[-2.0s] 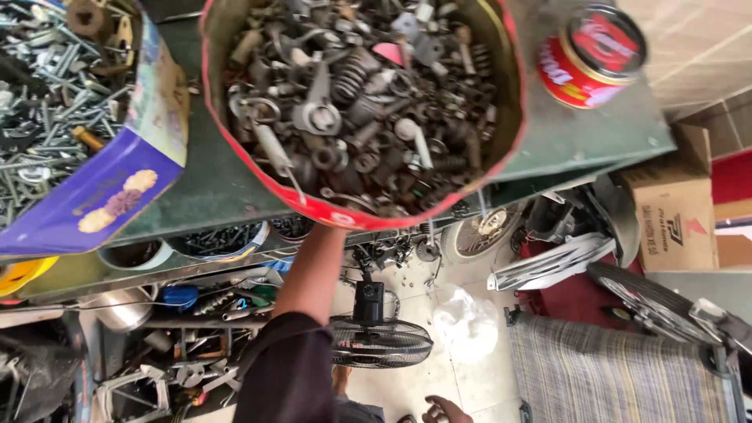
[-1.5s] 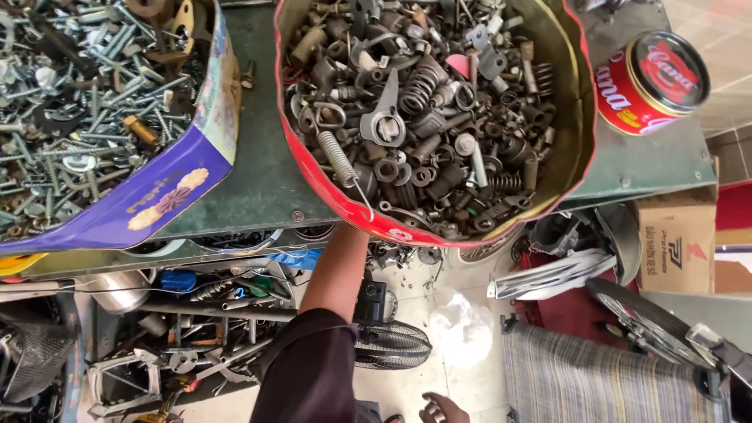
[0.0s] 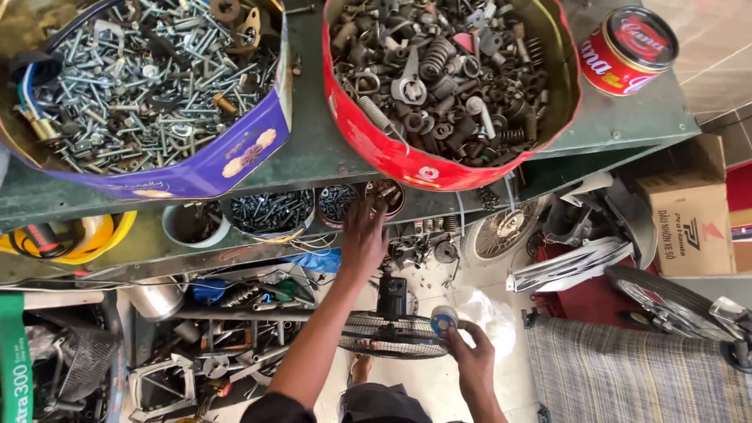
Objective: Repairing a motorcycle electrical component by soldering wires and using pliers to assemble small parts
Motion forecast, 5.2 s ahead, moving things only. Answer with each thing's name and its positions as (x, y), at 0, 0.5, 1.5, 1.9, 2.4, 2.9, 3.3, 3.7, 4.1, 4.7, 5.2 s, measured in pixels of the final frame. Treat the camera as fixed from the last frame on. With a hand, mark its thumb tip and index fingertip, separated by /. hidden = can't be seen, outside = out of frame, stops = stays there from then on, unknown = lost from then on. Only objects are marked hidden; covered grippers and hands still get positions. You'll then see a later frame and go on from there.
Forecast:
white solder spool with blue label: (443, 321) (430, 331) (384, 322) (434, 350) outside outside outside outside outside outside outside
left hand: (385, 229)/(385, 207) (391, 206)/(390, 201) (371, 323)/(372, 309) (423, 355)/(427, 341) outside outside outside outside outside outside unknown
right hand: (451, 331)/(453, 325) (441, 337)/(441, 338) (400, 324)/(397, 317) (450, 355)/(441, 346) outside outside outside outside outside outside outside

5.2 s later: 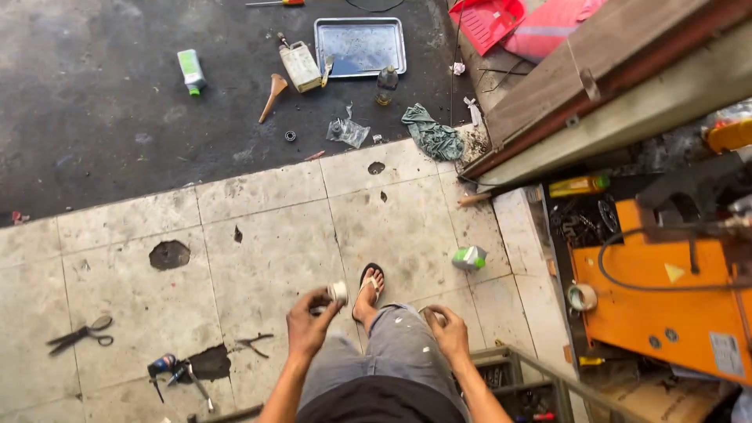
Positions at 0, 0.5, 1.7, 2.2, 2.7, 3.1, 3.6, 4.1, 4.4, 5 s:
white solder spool with blue label: (338, 291) (353, 140) (381, 152) stops
green rag: (432, 133) (432, 133) (432, 133) (433, 143) (413, 146) (399, 137) (384, 150) (372, 117) (344, 91) (151, 7)
length of solder wire: hidden hidden hidden hidden hidden hidden (379, 143) (351, 213) (308, 141) outside
left hand: (341, 305)/(331, 294) (356, 138)/(348, 141) (402, 141)/(401, 145) (402, 148)/(404, 149) (410, 140)/(410, 141) (403, 129)/(405, 130) (377, 145)/(377, 143) (324, 168)/(312, 169) (236, 105)/(232, 106) outside
right hand: (424, 315)/(428, 312) (403, 216)/(410, 222) (404, 137)/(402, 137) (420, 163)/(421, 161) (424, 143)/(422, 144) (404, 125)/(403, 126) (392, 112)/(390, 117) (357, 71)/(358, 77) (318, 34)/(313, 38) outside

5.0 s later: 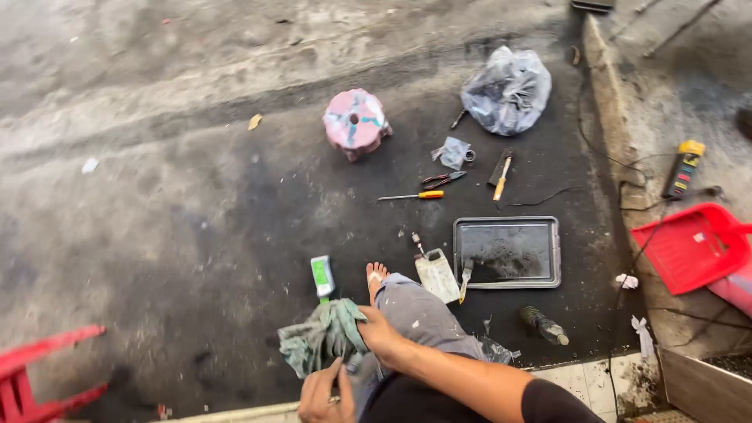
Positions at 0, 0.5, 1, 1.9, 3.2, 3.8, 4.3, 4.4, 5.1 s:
green rag: (322, 336) (364, 165) (443, 93) stops
length of solder wire: (391, 335) (302, 164) (402, 159) (519, 153) hidden (493, 154) (491, 153) (491, 153) (487, 165)
left hand: (342, 380)/(340, 370) (253, 191)/(252, 183) (338, 3)/(339, 3) (500, 84)/(496, 86) (505, 72)/(505, 75) (481, 146)/(482, 149) (472, 145)/(480, 148) (469, 144)/(480, 147) (466, 158)/(477, 161)
right hand: (348, 329)/(337, 329) (389, 116)/(383, 121) (435, 20)/(422, 25) (524, 178)/(522, 176) (460, 166)/(468, 170) (466, 157)/(477, 167) (471, 152)/(484, 158) (469, 150)/(482, 155) (469, 161)/(481, 169)

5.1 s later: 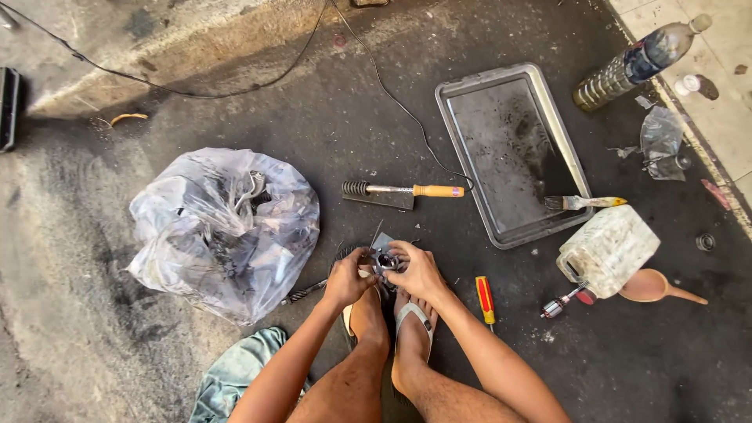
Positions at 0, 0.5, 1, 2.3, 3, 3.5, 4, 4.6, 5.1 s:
length of solder wire: (375, 235) (351, 236) (350, 225) (345, 262) (335, 245) (330, 241) stops
round metal motor end cap: (388, 261) (381, 246) (373, 227) (370, 267) (355, 251) (352, 248) (359, 245) (356, 247) (345, 258)
left hand: (375, 281)/(371, 256) (356, 266)/(349, 254) (361, 250)/(352, 241) (329, 277)/(324, 264) (343, 263)/(330, 252) (335, 259)/(326, 248) (331, 257)/(326, 242) (329, 254)/(327, 239) (329, 262)/(326, 243)
right hand: (386, 275)/(389, 245) (381, 261)/(385, 232) (371, 239)/(380, 215) (372, 281)/(377, 254) (359, 263)/(363, 235) (353, 262)/(358, 232) (366, 242)/(366, 223) (362, 259)/(361, 229) (347, 271)/(350, 242)

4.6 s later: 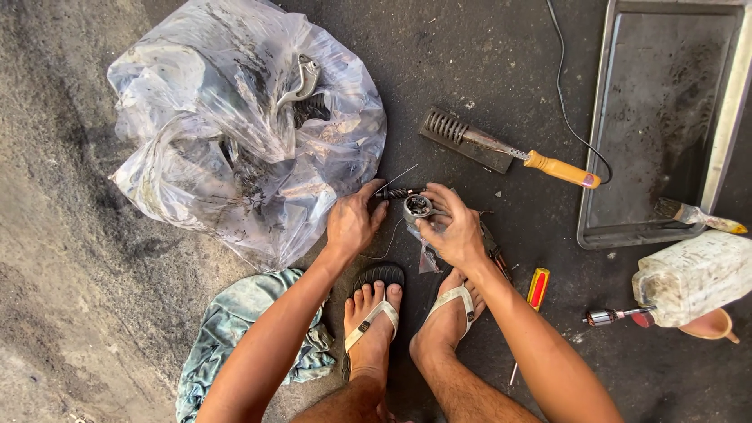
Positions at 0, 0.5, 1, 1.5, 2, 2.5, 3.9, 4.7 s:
length of solder wire: (394, 180) (392, 184) (387, 193) (384, 189) (383, 196) (402, 183) (423, 265) (437, 203)
round metal motor end cap: (417, 207) (401, 217) (399, 220) (395, 218) (398, 217) (408, 209) (451, 314) (438, 224)
pliers with red and black handles: (495, 254) (495, 254) (495, 254) (495, 254) (495, 254) (495, 254) (485, 239) (461, 196)
left hand: (381, 205)/(381, 182) (379, 215)/(379, 188) (393, 240)/(379, 208) (394, 227)/(375, 199) (398, 236)/(379, 210) (410, 229)/(400, 203) (446, 330)/(446, 303) (447, 242)/(432, 219)
right hand: (421, 225)/(430, 184) (401, 235)/(412, 198) (398, 237)/(412, 201) (390, 240)/(409, 201) (392, 242)/(409, 204) (410, 235)/(425, 194) (476, 259)/(482, 255) (444, 248)/(451, 230)

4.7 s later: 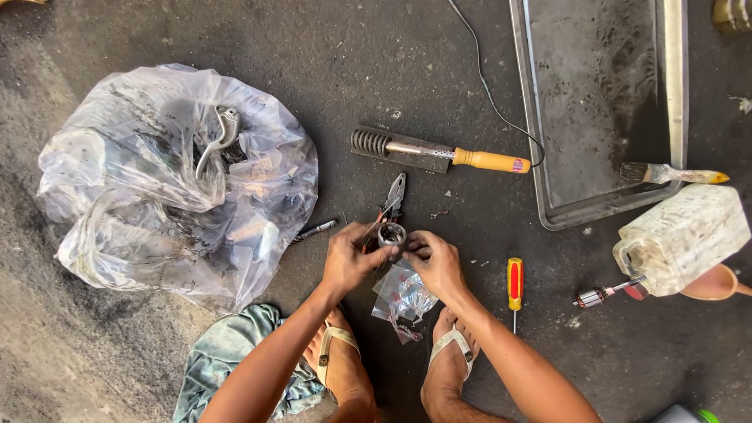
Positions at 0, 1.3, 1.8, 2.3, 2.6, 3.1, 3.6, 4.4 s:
length of solder wire: (381, 215) (398, 214) (397, 217) (394, 206) (397, 207) (382, 229) (382, 221) (382, 219)
left hand: (395, 252)/(381, 232) (395, 249)/(386, 218) (388, 254)/(385, 220) (392, 246)/(387, 224) (392, 246)/(387, 225) (390, 242)/(386, 232) (393, 235)/(386, 230) (396, 241)/(384, 225)
right hand: (406, 256)/(410, 237) (395, 252)/(405, 222) (395, 253)/(402, 224) (394, 248)/(402, 218) (394, 248)/(401, 221) (395, 246)/(400, 227) (397, 238)/(401, 225) (397, 247)/(407, 227)

